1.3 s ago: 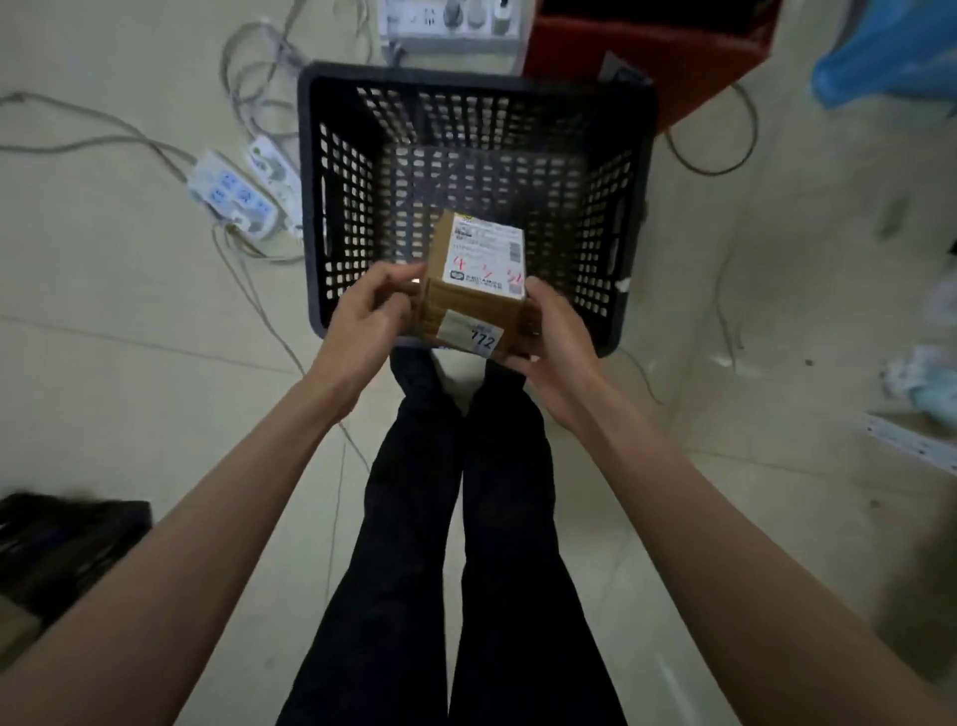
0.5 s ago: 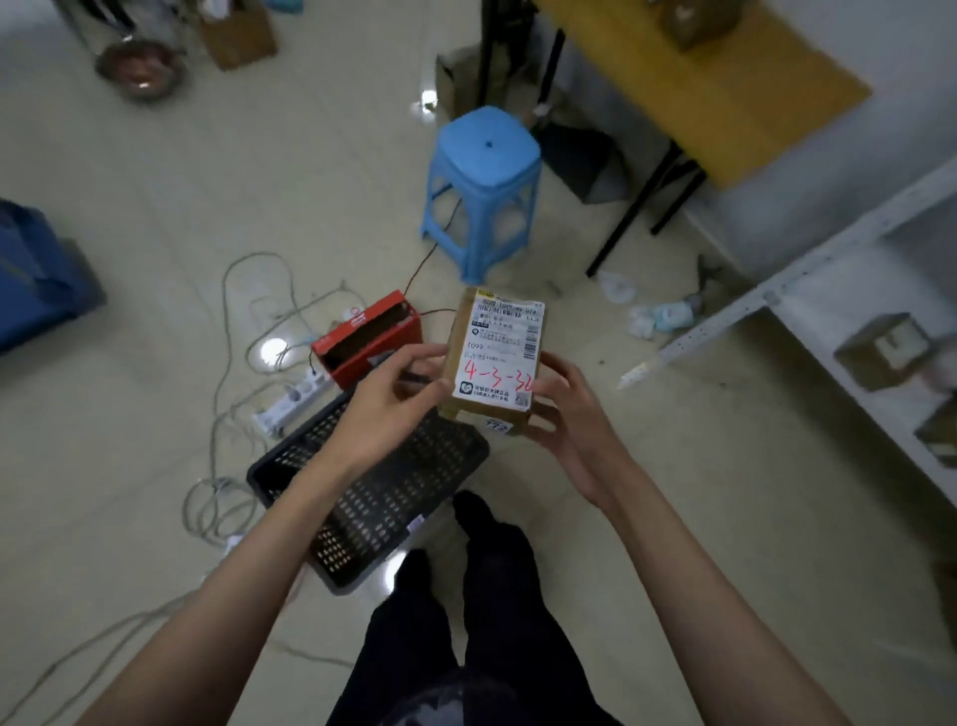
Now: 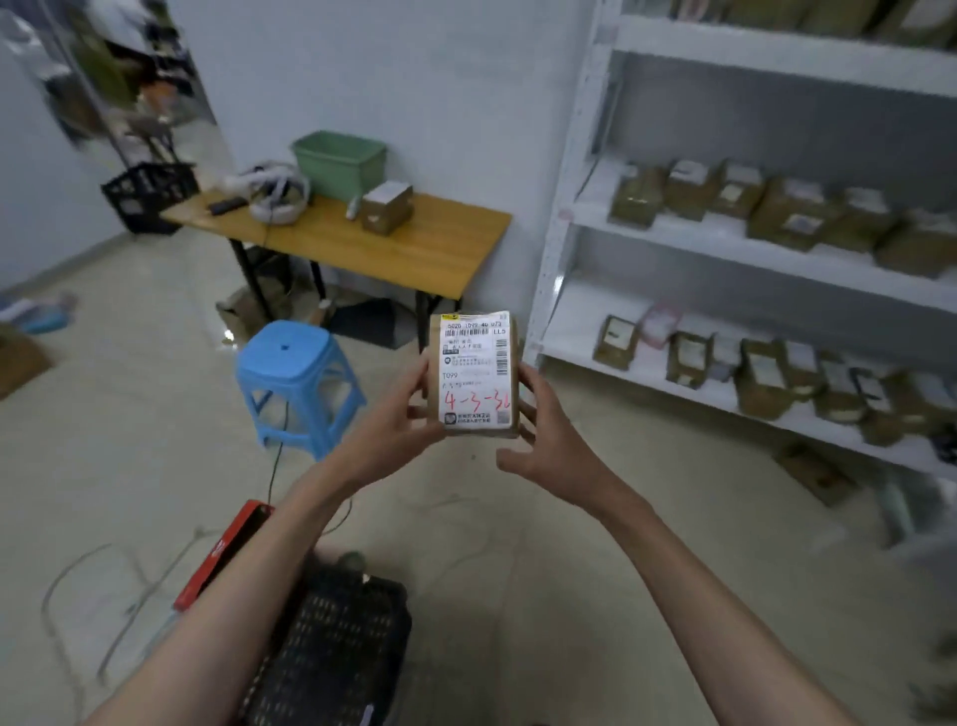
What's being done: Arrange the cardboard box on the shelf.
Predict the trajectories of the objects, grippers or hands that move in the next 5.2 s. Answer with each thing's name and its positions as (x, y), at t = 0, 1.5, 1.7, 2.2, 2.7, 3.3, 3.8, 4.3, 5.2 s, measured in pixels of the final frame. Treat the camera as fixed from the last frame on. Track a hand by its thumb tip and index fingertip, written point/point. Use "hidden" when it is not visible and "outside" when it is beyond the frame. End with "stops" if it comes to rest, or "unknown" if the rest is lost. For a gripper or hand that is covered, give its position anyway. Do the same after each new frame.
small cardboard box with 772 sticker: (474, 373) (902, 157) (830, 114) (725, 12) outside outside outside outside outside
left hand: (454, 426)/(457, 349) (903, 196)/(914, 86) (833, 140)/(835, 47) (720, 20)/outside outside outside outside (693, 10)/outside (677, 6)/outside
right hand: (491, 455)/(512, 366) (951, 214)/outside (864, 159)/(919, 88) (747, 40)/outside outside outside outside (728, 3)/outside outside

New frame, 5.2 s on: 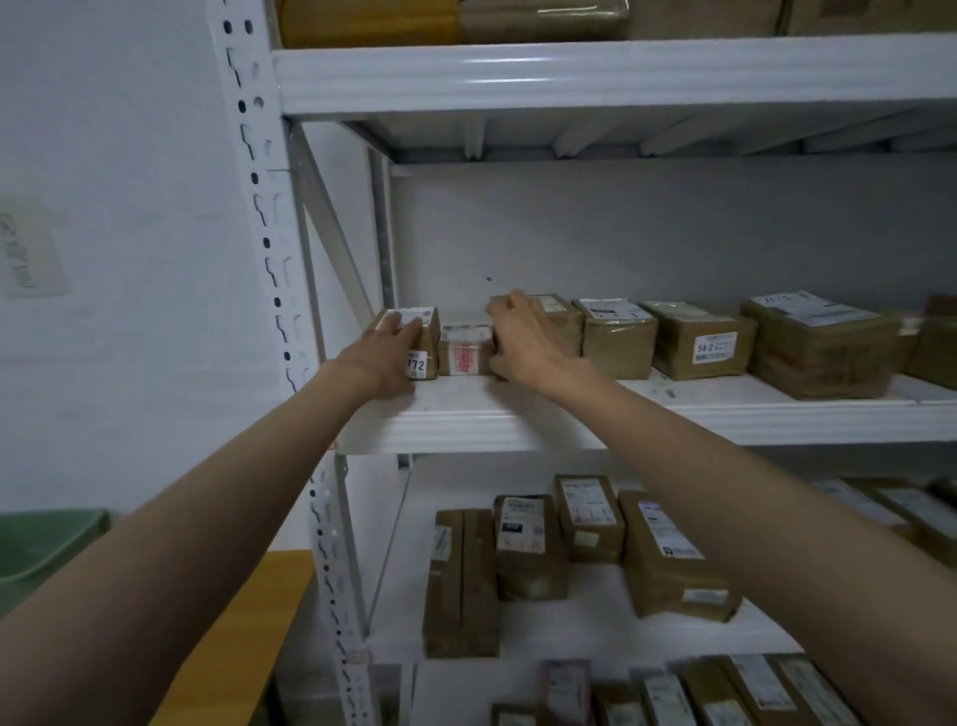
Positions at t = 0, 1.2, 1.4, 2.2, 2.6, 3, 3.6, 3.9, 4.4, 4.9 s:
cardboard box with greenish markings: (547, 325) (518, 309) (529, 330) stops
clear-taped cube cardboard box: (615, 337) (615, 337) (617, 334) (595, 327) (597, 322) (590, 328) stops
cardboard box with 54-2-2217 sticker: (700, 340) (662, 330) (680, 339) (650, 330) (685, 332) (691, 333) (674, 332) (681, 331) (669, 332) (669, 332)
worn cardboard box with red print: (819, 344) (819, 344) (819, 344) (819, 344) (812, 346) (773, 340) (709, 323) (712, 322) (721, 308) (723, 322)
left hand: (407, 388)/(417, 317) (580, 361)/(585, 294) (646, 372)/(653, 304) (647, 363)/(636, 308) (695, 371)/(684, 306) (705, 364)/(694, 305) (697, 360)/(686, 314) (705, 354)/(689, 316) (865, 358)/(847, 313) (931, 371)/(901, 319)
right hand: (499, 354)/(493, 310) (691, 342)/(672, 286) (728, 361)/(715, 305) (701, 356)/(679, 297) (800, 321)/(782, 278) (854, 350)/(843, 314) (773, 333)/(756, 298) (801, 332)/(771, 296) outside outside

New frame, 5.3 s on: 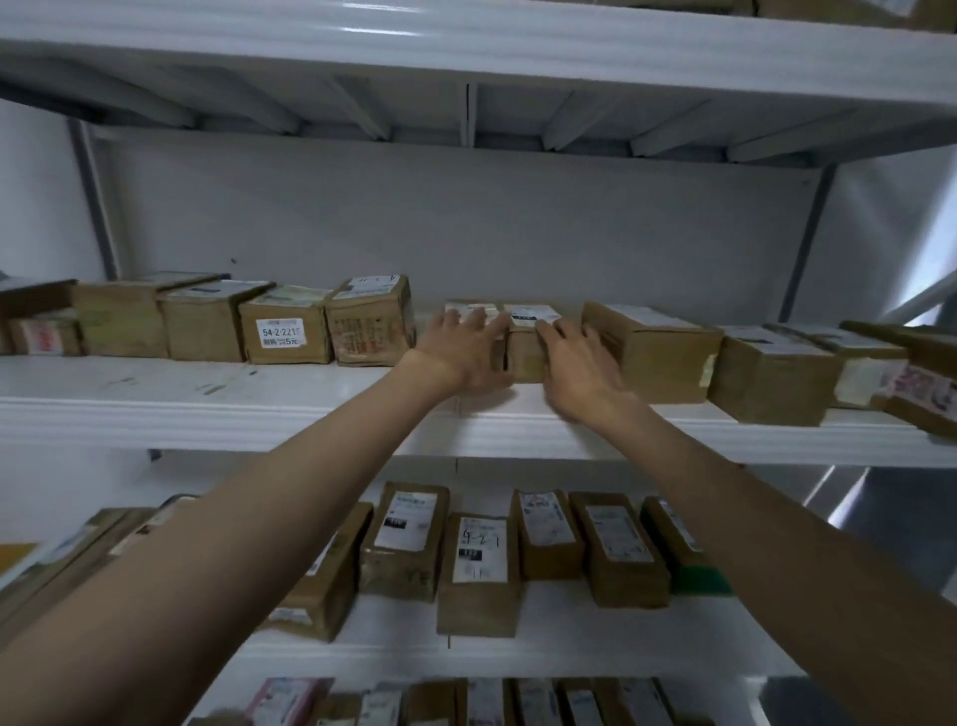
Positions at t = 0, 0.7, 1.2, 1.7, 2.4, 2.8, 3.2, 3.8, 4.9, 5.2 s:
small box with label folded over its edge: (470, 326) (438, 317) (436, 331) stops
long low cardboard box: (531, 340) (498, 331) stops
large long box with pale sticker: (653, 352) (653, 352) (655, 349) (619, 337) (579, 335) stops
plain narrow cardboard box: (772, 374) (772, 374) (744, 368) (689, 346) (649, 338) stops
small box wrapped in white tape: (852, 364) (852, 364) (852, 364) (852, 364) (852, 364) (852, 364) (809, 353) (724, 339) (717, 351) (717, 351)
wide box with red and white tape: (920, 377) (920, 377) (920, 377) (920, 377) (920, 377) outside (896, 374) (789, 348) (778, 347) (778, 347)
left hand: (514, 376)/(510, 315) (485, 356)/(465, 300) (671, 381)/(665, 304) (685, 371)/(661, 309) (663, 365)/(636, 297) (844, 378)/(836, 302) (876, 389)/(855, 334) (775, 375)/(759, 321) (903, 571)/(896, 479) (828, 646)/(817, 562)
right hand: (559, 368)/(545, 317) (537, 350)/(502, 306) (768, 375)/(767, 323) (746, 365)/(727, 313) (737, 355)/(704, 300) (951, 331)/(927, 291) outside (851, 362)/(837, 312) (924, 525)/(889, 452) (877, 636)/(848, 553)

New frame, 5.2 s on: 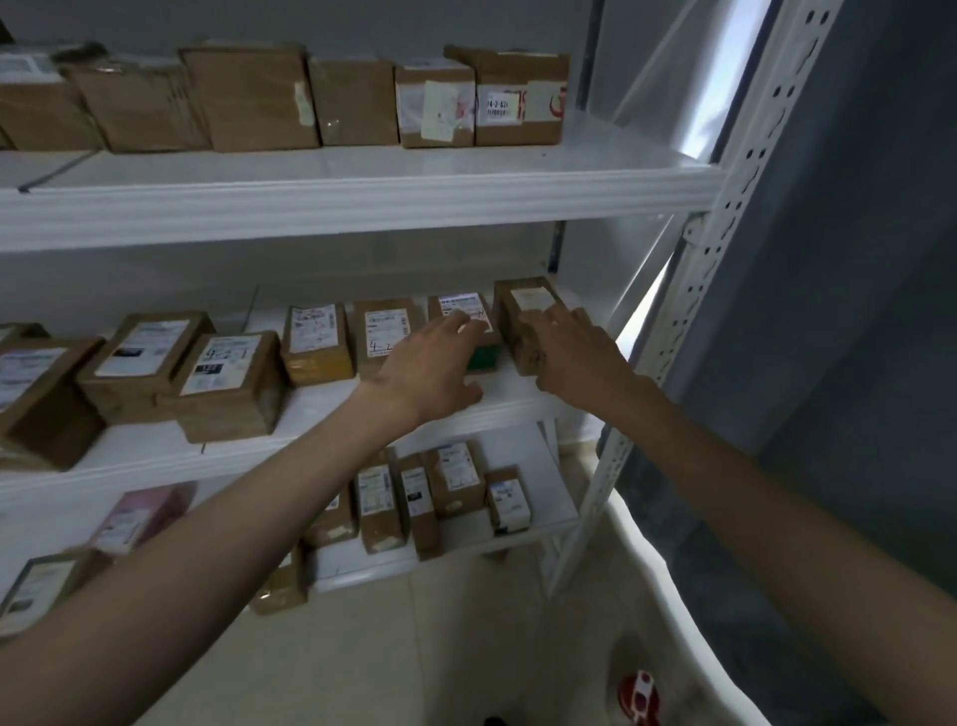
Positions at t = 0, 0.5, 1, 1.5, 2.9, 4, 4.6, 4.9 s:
dark cardboard box with faded label: (531, 319) (534, 325) (508, 321) (501, 312) (542, 298) stops
cardboard box with green side: (465, 328) (466, 329) (459, 326) (451, 317) (489, 309) stops
cardboard box marked 4-2-47: (386, 334) (386, 334) (386, 334) (386, 334) (436, 311) stops
small yellow-taped box: (317, 343) (317, 343) (317, 343) (317, 343) (317, 343) (372, 319) stops
cardboard box marked 4-2-1: (227, 385) (227, 385) (227, 385) (227, 385) (227, 385) (260, 364) (317, 330) (314, 328)
left hand: (479, 387)/(488, 319) (468, 381)/(475, 324) (479, 377)/(477, 316) (472, 368)/(468, 303) (432, 333)/(437, 307) (241, 390)/(264, 335) (319, 335)/(325, 312) (301, 345)/(302, 300)
right hand: (539, 374)/(530, 310) (550, 373)/(539, 323) (541, 358)/(523, 316) (526, 349)/(509, 302) (529, 347)/(512, 307) (385, 352)/(365, 326) (387, 352)/(368, 324) (372, 350)/(357, 315)

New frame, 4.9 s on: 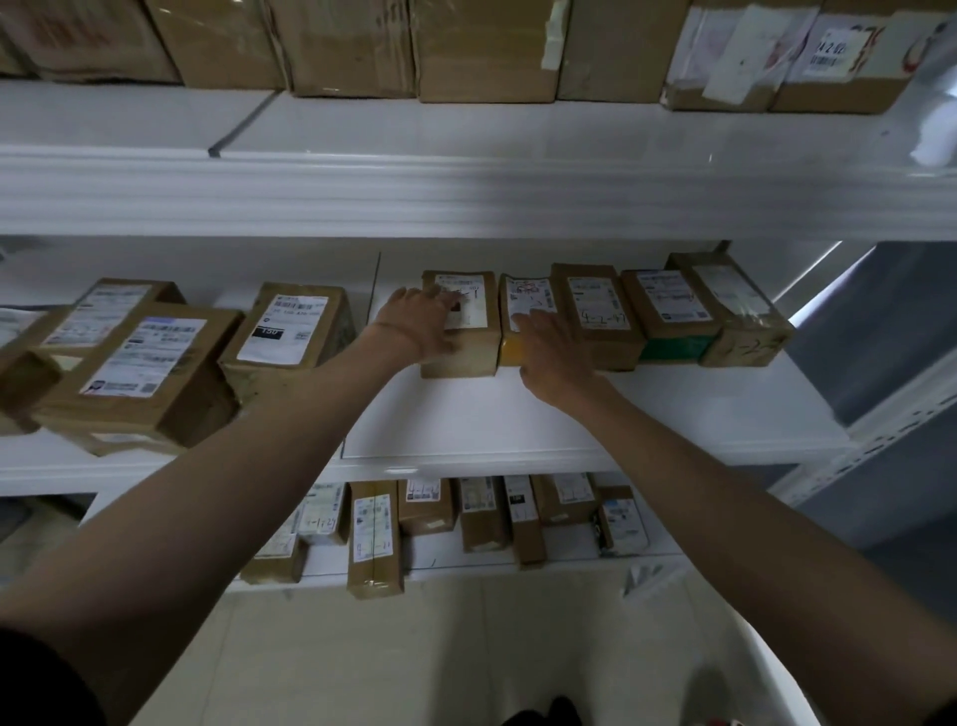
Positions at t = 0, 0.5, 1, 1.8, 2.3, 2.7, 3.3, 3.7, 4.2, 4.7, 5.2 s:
cardboard box marked YB: (287, 340) (297, 345) (366, 318) (379, 308) (382, 312) stops
large box with long shipping label: (142, 376) (142, 376) (142, 376) (185, 376) (274, 316) (297, 313) stops
small box with pale square sticker: (105, 317) (105, 317) (105, 317) (105, 317) (105, 317) (105, 317) (117, 327) (199, 318) (185, 318) (205, 319) (203, 316)
cardboard box marked 4-2-65: outside outside outside outside outside outside outside outside outside (51, 330) (60, 317)
left hand: (454, 346)/(456, 290) (292, 416)/(289, 346) (361, 392)/(373, 325) (223, 374)/(193, 328) (296, 348)/(291, 301) (273, 373)/(292, 290) (69, 399)/(97, 333) (143, 398)/(188, 320) outside (4, 416)/(48, 335) (11, 400)/(51, 314)
right hand: (532, 360)/(518, 315) (417, 386)/(402, 331) (456, 377)/(439, 331) (347, 359)/(328, 321) (364, 371)/(350, 330) (345, 361)/(336, 315) (236, 375)/(218, 320) (239, 369)/(219, 313) (157, 376)/(137, 338) (167, 377)/(156, 324) (141, 364)/(136, 305)

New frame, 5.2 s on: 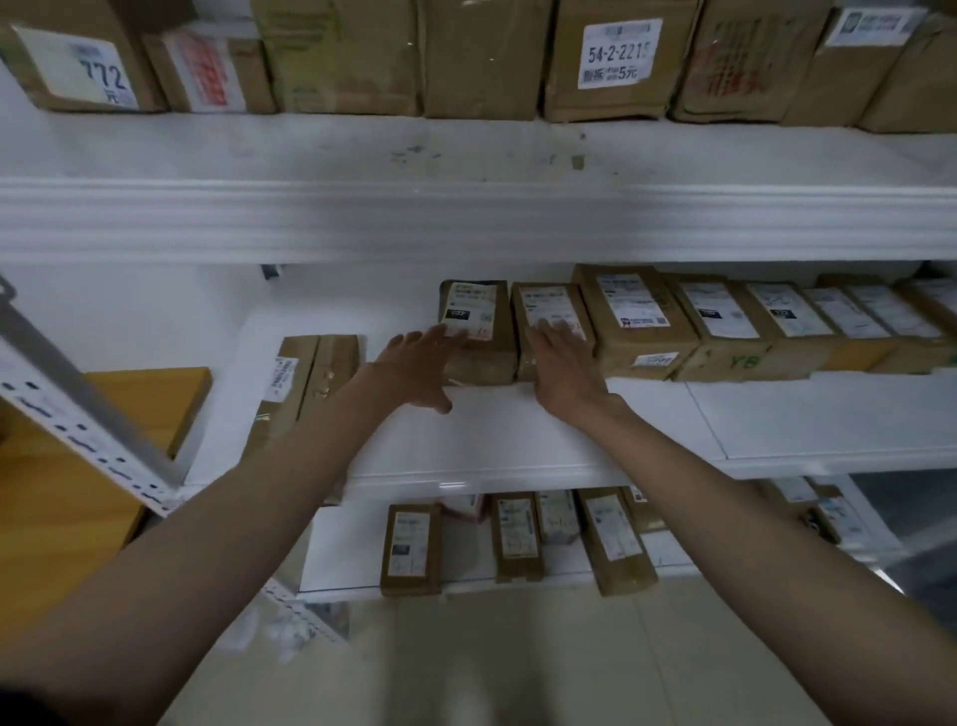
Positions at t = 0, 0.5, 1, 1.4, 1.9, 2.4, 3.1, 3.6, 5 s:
cardboard box marked 4-2-65: (477, 329) (460, 335) (454, 332) (463, 327) (474, 332) (474, 332) hidden hidden hidden
long box with taped centre seam: (302, 404) (297, 421) (344, 364) (394, 335) (390, 337) (402, 381) hidden hidden hidden
flat brown box with white label: (411, 549) (411, 549) (411, 549) (411, 549) (411, 549) (411, 549) (409, 549) (393, 528) (405, 515)
pink box: (465, 506) (465, 506) (465, 506) (465, 506) (465, 506) (465, 506) (464, 493) (456, 475) (455, 482)
narrow brown box with white label: (516, 536) (516, 536) (516, 536) (516, 536) (516, 536) (516, 536) (516, 536) (516, 536) (499, 509)
left hand: (448, 407)/(462, 327) (316, 474)/(313, 397) (345, 432)/(363, 357) (404, 388)/(410, 337) (404, 410)/(402, 357) (455, 573)/(445, 562) (444, 605)/(440, 548) (404, 551)/(406, 533) (445, 543)/(449, 499)
right hand: (545, 372)/(534, 317) (402, 412)/(391, 367) (463, 405)/(458, 340) (489, 404)/(475, 341) (483, 424)/(463, 371) (491, 584)/(496, 560) (481, 558)/(471, 530) (469, 519)/(460, 490) (498, 541)/(490, 515)

